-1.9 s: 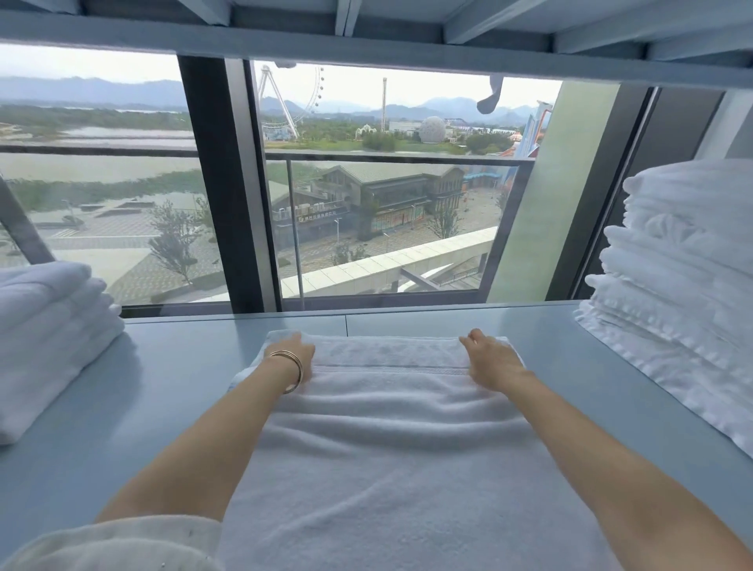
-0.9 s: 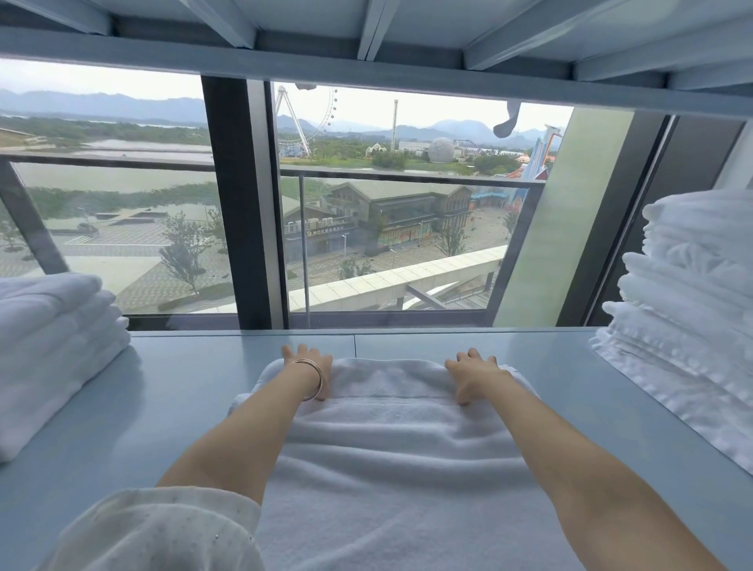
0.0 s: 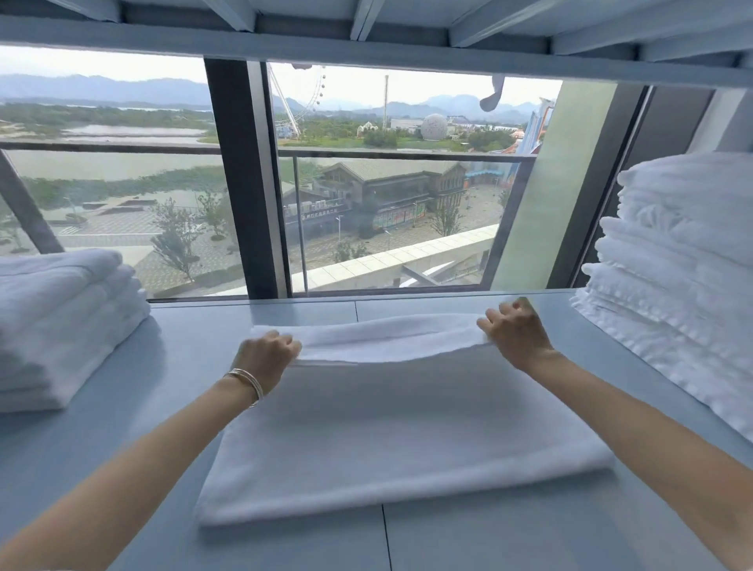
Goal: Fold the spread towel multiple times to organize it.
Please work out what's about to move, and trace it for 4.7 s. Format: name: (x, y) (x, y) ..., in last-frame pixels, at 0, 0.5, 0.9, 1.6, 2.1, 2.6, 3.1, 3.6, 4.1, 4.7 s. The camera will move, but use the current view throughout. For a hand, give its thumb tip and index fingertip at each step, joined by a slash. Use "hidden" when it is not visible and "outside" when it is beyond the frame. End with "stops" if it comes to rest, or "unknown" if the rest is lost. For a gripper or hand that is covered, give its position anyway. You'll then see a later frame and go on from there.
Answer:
white towel with label: (400, 412) (396, 436) (405, 455) (409, 478) (409, 461) (405, 465) (407, 461) (412, 456) (405, 457) (403, 456)
left hand: (256, 384)/(278, 373) (217, 472)/(241, 462) (221, 501)/(241, 507) outside/(265, 534) (350, 405)/(355, 380) (324, 400)/(307, 374) (332, 404)/(324, 381) (278, 410)/(263, 389) (316, 406)/(305, 376) (365, 413)/(344, 379)
right hand: (527, 343)/(509, 344) (580, 429)/(564, 428) (593, 446)/(603, 464) (644, 493)/(603, 472) (391, 413)/(388, 376) (511, 380)/(509, 361) (454, 391)/(449, 386) (456, 393)/(451, 367) (468, 399)/(464, 371) (426, 411)/(424, 372)

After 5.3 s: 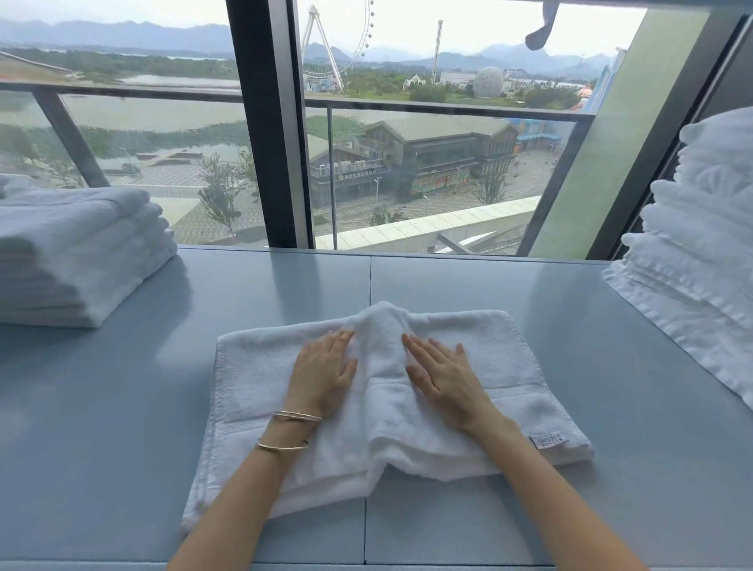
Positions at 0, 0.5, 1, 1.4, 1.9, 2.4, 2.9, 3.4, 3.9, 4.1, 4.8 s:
white towel with label: (382, 400) (376, 405) (381, 398) (378, 401) (381, 405) (407, 421) (412, 416) (394, 320) (439, 358) (437, 354) (440, 348)
left hand: (355, 356)/(349, 325) (331, 354)/(324, 330) (366, 354)/(361, 321) (360, 365)/(388, 320) (371, 358)/(371, 350) (375, 397)/(344, 382) (341, 368)/(338, 349) (369, 389)/(383, 358) (361, 376)/(382, 338) (378, 403)/(390, 377) (356, 386)/(393, 369)
right hand: (410, 362)/(405, 330) (408, 348)/(408, 318) (388, 348)/(389, 320) (388, 348)/(379, 324) (362, 421)/(402, 356) (434, 411)/(431, 361) (453, 366)/(446, 346) (492, 345)/(461, 327) (436, 391)/(438, 352) (437, 405)/(431, 360) (535, 428)/(480, 373)

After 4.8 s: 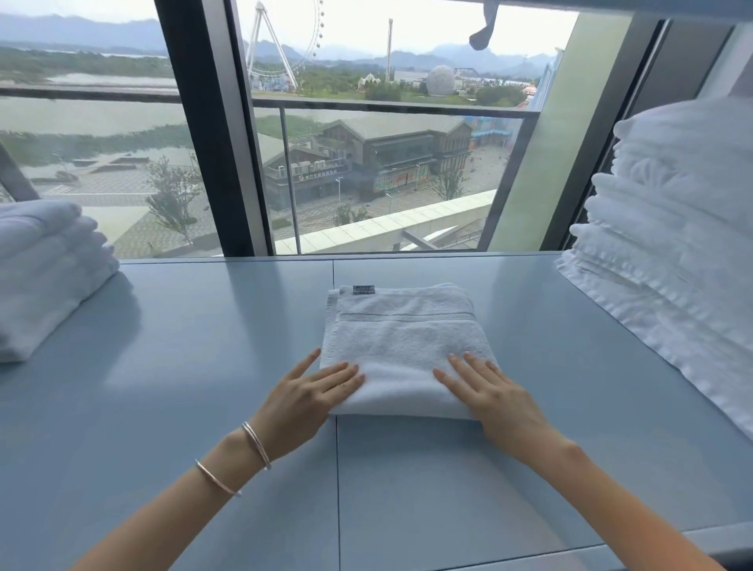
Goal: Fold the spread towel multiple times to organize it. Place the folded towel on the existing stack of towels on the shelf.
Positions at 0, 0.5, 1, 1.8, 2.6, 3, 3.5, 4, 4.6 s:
white towel with label: (406, 351) (401, 346) (373, 351) (54, 505) outside outside outside outside outside
left hand: (323, 397)/(360, 377) (296, 385)/(332, 360) (356, 379)/(366, 343) outside outside outside outside outside outside
right hand: (502, 421)/(447, 372) (415, 370)/(396, 345) (399, 315)/(401, 294) (98, 436)/(136, 399) outside outside outside outside outside

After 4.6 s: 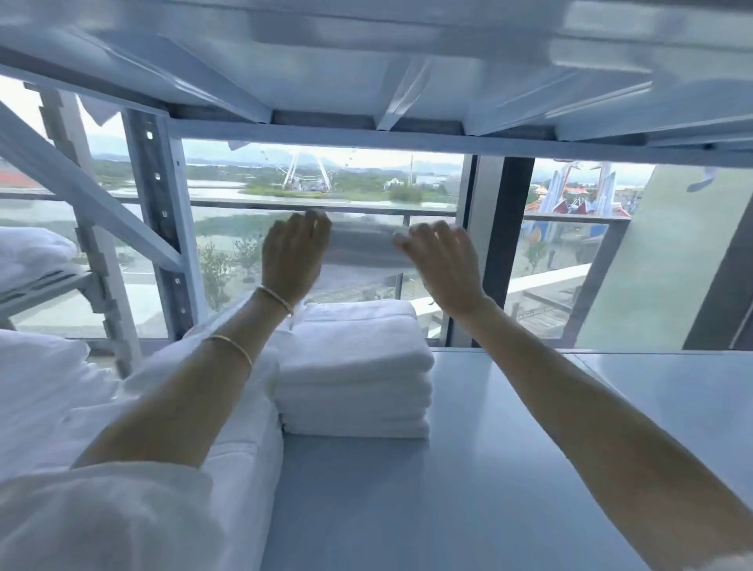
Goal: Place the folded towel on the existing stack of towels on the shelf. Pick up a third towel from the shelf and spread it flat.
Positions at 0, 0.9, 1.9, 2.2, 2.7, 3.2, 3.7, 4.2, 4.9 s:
white towel with label: (359, 253) (356, 321) (361, 316) stops
white towel with label: (194, 351) (194, 351) (198, 343) (181, 322) (202, 267) (688, 570) outside outside outside
left hand: (300, 238)/(313, 230) (277, 341)/(293, 334) (214, 366)/(213, 331) (172, 329)/(188, 303) (222, 272)/(223, 228) (542, 520)/(605, 475) outside/(709, 548) (700, 543)/(715, 466) (685, 424)/(700, 415)
right hand: (433, 241)/(403, 233) (442, 354)/(424, 324) (260, 378)/(237, 314) (228, 327)/(227, 300) (289, 243)/(281, 218) (667, 504)/(652, 462) outside/(727, 536) outside outside

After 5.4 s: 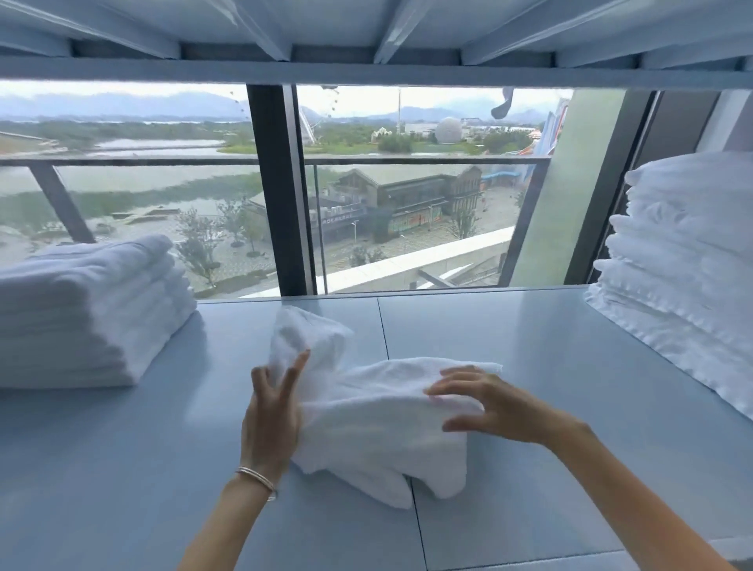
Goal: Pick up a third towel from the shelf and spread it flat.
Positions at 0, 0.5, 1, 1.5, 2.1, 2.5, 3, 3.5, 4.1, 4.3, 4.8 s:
white towel with label: (376, 412) (330, 429) (349, 434) (341, 435) (311, 447) (260, 453) (313, 433) (319, 446) (335, 465) (339, 464) (342, 452)
left hand: (277, 409)/(304, 347) (186, 473)/(188, 435) (358, 459)/(336, 439) (339, 461)/(342, 416) (227, 420)/(242, 403) (270, 483)/(286, 458) (295, 480)/(298, 469) (260, 410)/(274, 392) (232, 422)/(222, 415) (259, 436)/(251, 407) (334, 478)/(306, 403)
right hand: (442, 431)/(427, 404) (343, 467)/(328, 413) (439, 426)/(423, 423) (450, 428)/(427, 412) (404, 448)/(401, 393) (363, 439)/(338, 406) (433, 410)/(398, 396) (421, 472)/(406, 456) (508, 397)/(482, 402) (513, 394)/(468, 398) (493, 420)/(483, 380)

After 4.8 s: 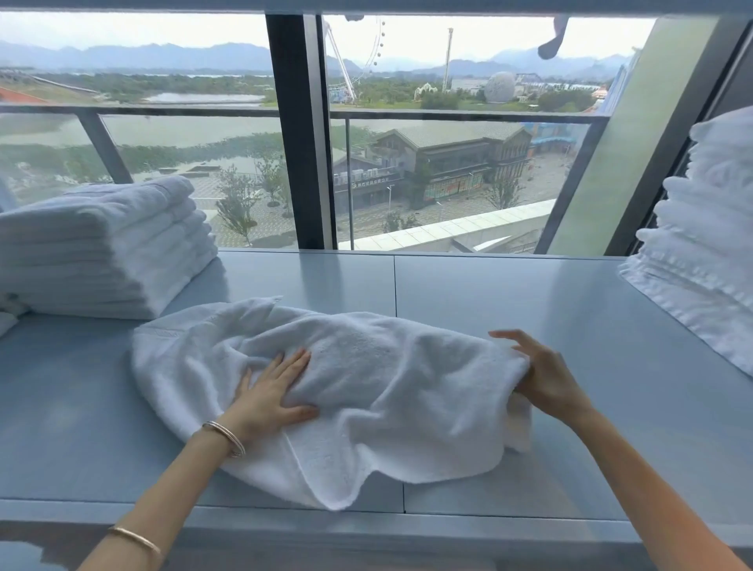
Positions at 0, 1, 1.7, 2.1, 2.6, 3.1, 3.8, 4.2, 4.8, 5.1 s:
white towel with label: (335, 394) (328, 387) (297, 374) (295, 388) (296, 394) (296, 391) (312, 410) stops
left hand: (324, 416)/(308, 347) (417, 404)/(413, 404) (363, 338)/(364, 359) (338, 414)/(341, 420) (436, 449)/(434, 419) (418, 401)/(405, 405) (438, 417)/(443, 391) (423, 400)/(428, 380) (448, 366)/(436, 364) (438, 370)/(439, 351)
right hand: (491, 381)/(487, 340) (537, 400)/(557, 370) (540, 325)/(526, 306) (484, 447)/(457, 364) (496, 418)/(493, 395) (596, 300)/(601, 295) (505, 402)/(501, 369) (528, 388)/(521, 377) (462, 406)/(460, 366) (491, 407)/(483, 384)

